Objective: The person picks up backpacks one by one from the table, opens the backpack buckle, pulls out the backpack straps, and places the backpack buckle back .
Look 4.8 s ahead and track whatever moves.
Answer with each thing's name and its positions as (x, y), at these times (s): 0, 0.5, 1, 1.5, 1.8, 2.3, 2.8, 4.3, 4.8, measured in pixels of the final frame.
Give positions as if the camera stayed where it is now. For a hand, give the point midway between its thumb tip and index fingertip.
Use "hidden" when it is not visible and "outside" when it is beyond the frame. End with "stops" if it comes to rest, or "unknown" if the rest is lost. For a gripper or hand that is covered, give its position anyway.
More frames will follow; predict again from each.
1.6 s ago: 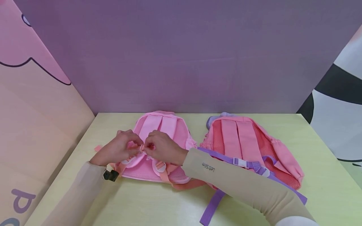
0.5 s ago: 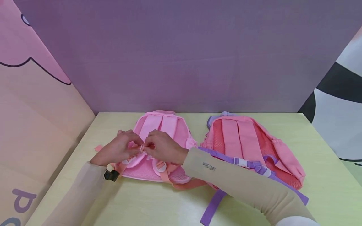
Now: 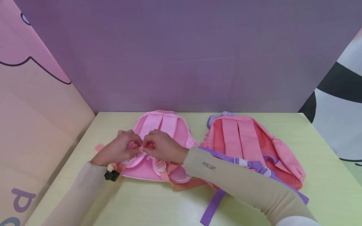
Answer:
right hand: (152, 149) (155, 149) (152, 150) (155, 151) (155, 151) (156, 150) (161, 141) (158, 151) (163, 150)

